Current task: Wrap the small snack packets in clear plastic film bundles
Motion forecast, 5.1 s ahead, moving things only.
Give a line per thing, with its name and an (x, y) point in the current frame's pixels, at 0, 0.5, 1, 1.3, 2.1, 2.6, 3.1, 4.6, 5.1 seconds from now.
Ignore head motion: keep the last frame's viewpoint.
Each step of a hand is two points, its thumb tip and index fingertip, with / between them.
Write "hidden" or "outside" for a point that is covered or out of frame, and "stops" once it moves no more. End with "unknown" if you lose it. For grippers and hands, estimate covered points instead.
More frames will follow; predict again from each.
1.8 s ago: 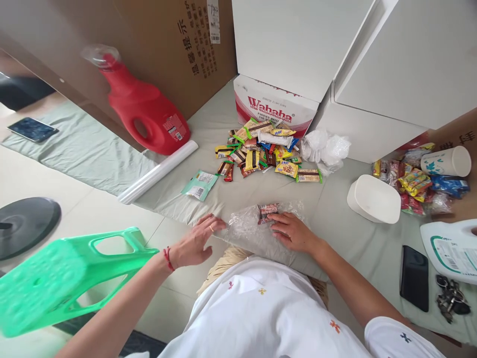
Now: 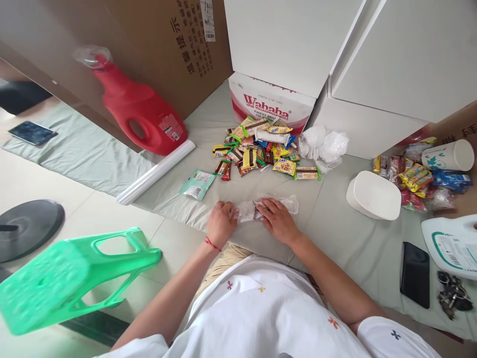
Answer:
dark red snack packet: (259, 209) (273, 205) (279, 209) (272, 202) (265, 204) (263, 204) (287, 226) (407, 180) (407, 180)
clear plastic film sheet: (265, 208) (274, 205) (284, 210) (271, 202) (265, 204) (263, 204) (286, 226) (407, 180) (407, 180)
white plastic bowl: (374, 196) (374, 196) (374, 196) (374, 196) (374, 196) (374, 196) (374, 196) (407, 207) (409, 193)
left hand: (237, 209)/(234, 214) (269, 201)/(275, 200) (278, 214)/(281, 204) (275, 213)/(275, 196) (263, 200)/(255, 201) (260, 202)/(260, 193) (278, 217)/(276, 216) (254, 212)/(255, 213) (255, 212)/(255, 213)
right hand: (261, 218)/(254, 207) (281, 207)/(277, 194) (291, 202)/(294, 207) (274, 197)/(276, 202) (264, 241)/(259, 226) (266, 209)/(258, 201) (299, 220)/(295, 223) (391, 219)/(392, 222) (394, 206)/(397, 208)

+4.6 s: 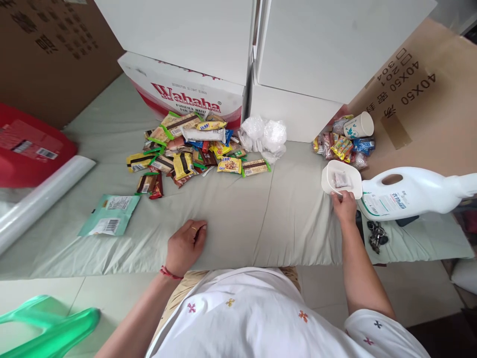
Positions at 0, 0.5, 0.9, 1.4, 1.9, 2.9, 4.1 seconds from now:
white plastic bowl: (342, 180) (342, 167) (343, 162) (342, 157) (341, 153) (336, 159) (336, 159)
right hand: (334, 193)/(336, 194) (335, 180)/(338, 181) (336, 174)/(339, 175) (335, 169)/(338, 169) (335, 165)/(338, 164) (280, 142)/(281, 134) (284, 140)/(282, 145)

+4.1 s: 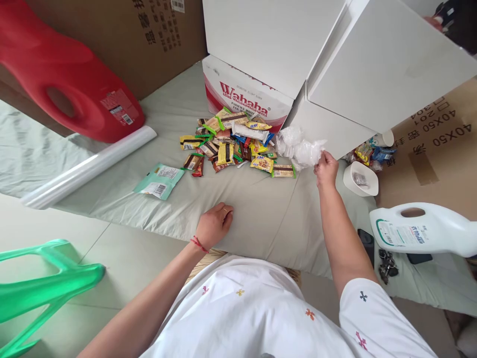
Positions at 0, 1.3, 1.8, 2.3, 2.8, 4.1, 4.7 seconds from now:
clear plastic film sheet: (316, 152) (299, 206) (274, 199) (276, 206) (264, 226) (264, 203) (266, 213)
crumpled plastic film wad: hidden hidden (286, 171) (286, 171) (316, 193) hidden hidden
right hand: (317, 153)/(313, 157) (302, 209)/(305, 212) (283, 201)/(282, 199) (279, 209)/(279, 209) (314, 197)/(317, 193) (268, 211)/(268, 208) (285, 204)/(284, 209)

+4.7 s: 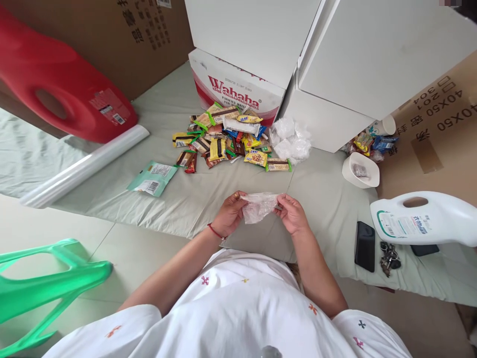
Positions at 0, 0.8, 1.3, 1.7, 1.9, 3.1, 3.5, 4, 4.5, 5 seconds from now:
clear plastic film sheet: (259, 206) (257, 198) (261, 200) (264, 198) (265, 199) (265, 206) (272, 206) (269, 212) (266, 206) (260, 201)
left hand: (251, 198)/(247, 199) (243, 188)/(240, 193) (250, 207)/(244, 200) (247, 211)/(248, 204) (251, 211)/(250, 208) (243, 209)/(247, 205) (257, 204)/(258, 215) (259, 204)/(259, 208) (240, 197)/(236, 201) (236, 206)/(234, 194)
right hand: (277, 197)/(277, 202) (273, 204)/(274, 207) (272, 205)/(273, 208) (257, 212)/(257, 204) (264, 208)/(261, 211) (271, 218)/(271, 222) (259, 227)/(254, 230) (286, 208)/(288, 199) (284, 209)/(284, 207) (278, 209)/(281, 211)

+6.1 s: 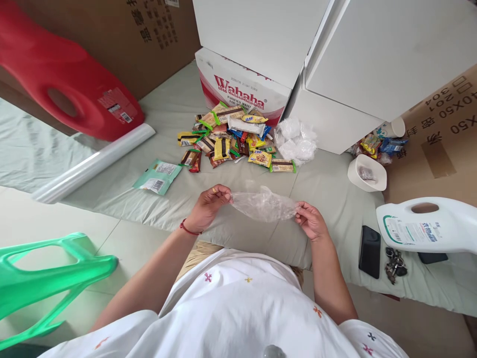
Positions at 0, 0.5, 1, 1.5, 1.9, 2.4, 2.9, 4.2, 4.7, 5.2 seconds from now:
left hand: (232, 195)/(231, 196) (228, 211)/(228, 213) (242, 237)/(245, 240) (268, 204)/(262, 213) (272, 217)/(270, 213) (268, 206)/(265, 217) (264, 207)/(263, 215) (266, 209)/(264, 213) (262, 207)/(266, 211) (248, 195)/(247, 198)
right hand: (295, 208)/(295, 208) (293, 183)/(291, 184) (279, 189)/(277, 176) (274, 241)/(268, 234) (268, 214)/(269, 202) (270, 199)/(266, 201) (264, 210)/(270, 196) (271, 204)/(268, 206) (270, 205)/(268, 205) (292, 193)/(293, 197)

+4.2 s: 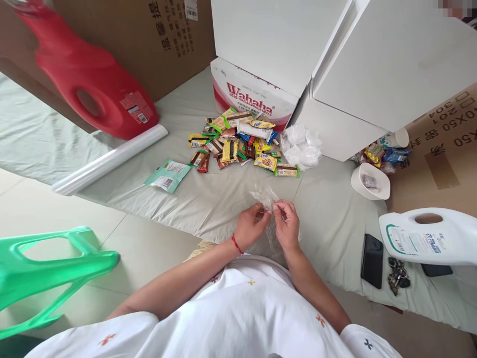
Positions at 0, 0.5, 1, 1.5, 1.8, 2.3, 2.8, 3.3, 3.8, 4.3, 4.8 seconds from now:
clear plastic film sheet: (269, 211) (270, 212) (269, 208) (267, 191) (268, 191) (264, 193) (262, 192) (270, 207) (273, 209) (268, 210) (265, 213)
left hand: (270, 211)/(268, 215) (266, 209)/(269, 214) (253, 197)/(252, 199) (239, 183)/(238, 185) (234, 190)/(243, 169) (249, 190)/(262, 173) (238, 213)/(237, 212) (249, 209)/(249, 211) (258, 222)/(257, 198) (254, 207)/(252, 194) (252, 209)/(252, 190)
right hand: (276, 206)/(272, 209) (274, 207)/(272, 208) (296, 196)/(296, 201) (305, 189)/(310, 193) (303, 191)/(306, 194) (272, 189)/(271, 174) (292, 203)/(290, 206) (296, 232)/(291, 235) (311, 233)/(305, 235) (282, 229)/(270, 229) (267, 208)/(258, 204)

